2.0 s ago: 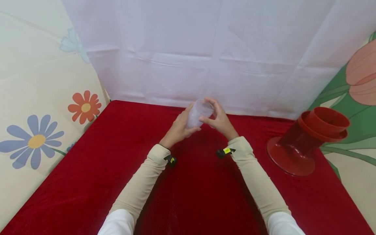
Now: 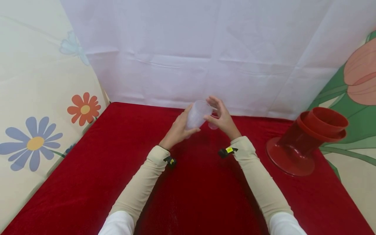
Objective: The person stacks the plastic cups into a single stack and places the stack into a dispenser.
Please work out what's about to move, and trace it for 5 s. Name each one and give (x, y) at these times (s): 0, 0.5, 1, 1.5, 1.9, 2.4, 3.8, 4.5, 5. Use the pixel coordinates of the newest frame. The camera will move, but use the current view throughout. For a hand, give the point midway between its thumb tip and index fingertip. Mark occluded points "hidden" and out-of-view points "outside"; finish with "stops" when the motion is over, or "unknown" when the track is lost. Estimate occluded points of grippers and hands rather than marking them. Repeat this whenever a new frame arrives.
right hand: (208, 106) (211, 105) (216, 104) (219, 104) (220, 104) (222, 103) (220, 111) stops

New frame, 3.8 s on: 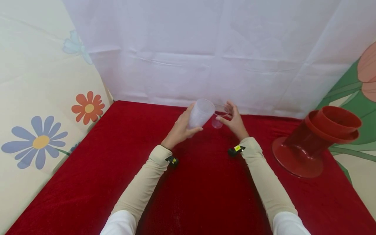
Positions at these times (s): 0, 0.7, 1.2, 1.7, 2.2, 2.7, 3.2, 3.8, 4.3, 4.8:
clear plastic cup: (220, 117) (220, 117) (220, 116) (221, 115) (221, 113) (224, 110) (226, 106) (227, 100) (226, 96) (222, 94)
right hand: (225, 109) (223, 111) (225, 109) (226, 108) (228, 106) (231, 101) (233, 94) (235, 87) (234, 83) (231, 82)

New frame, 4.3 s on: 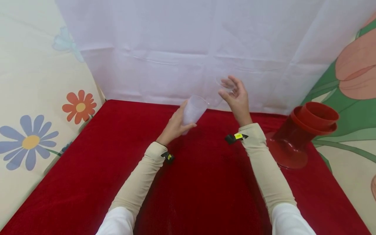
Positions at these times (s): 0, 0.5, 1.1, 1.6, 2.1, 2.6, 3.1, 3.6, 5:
clear plastic cup: (219, 93) (216, 91) (209, 91) (207, 91) (203, 97) (201, 100) (200, 100) (199, 102) (197, 107)
right hand: (226, 82) (224, 80) (217, 82) (215, 85) (211, 89) (209, 94) (208, 95) (207, 97) (202, 105)

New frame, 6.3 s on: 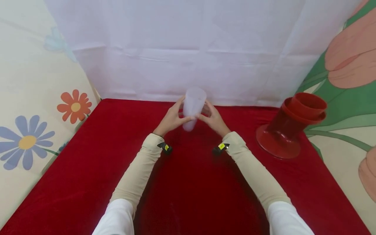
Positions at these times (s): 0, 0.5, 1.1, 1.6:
stack of translucent plastic cups: (193, 108) (204, 107) (219, 104) (226, 101)
left hand: (192, 106) (204, 103) (218, 99) (225, 95)
right hand: (199, 106) (212, 104) (227, 100) (234, 96)

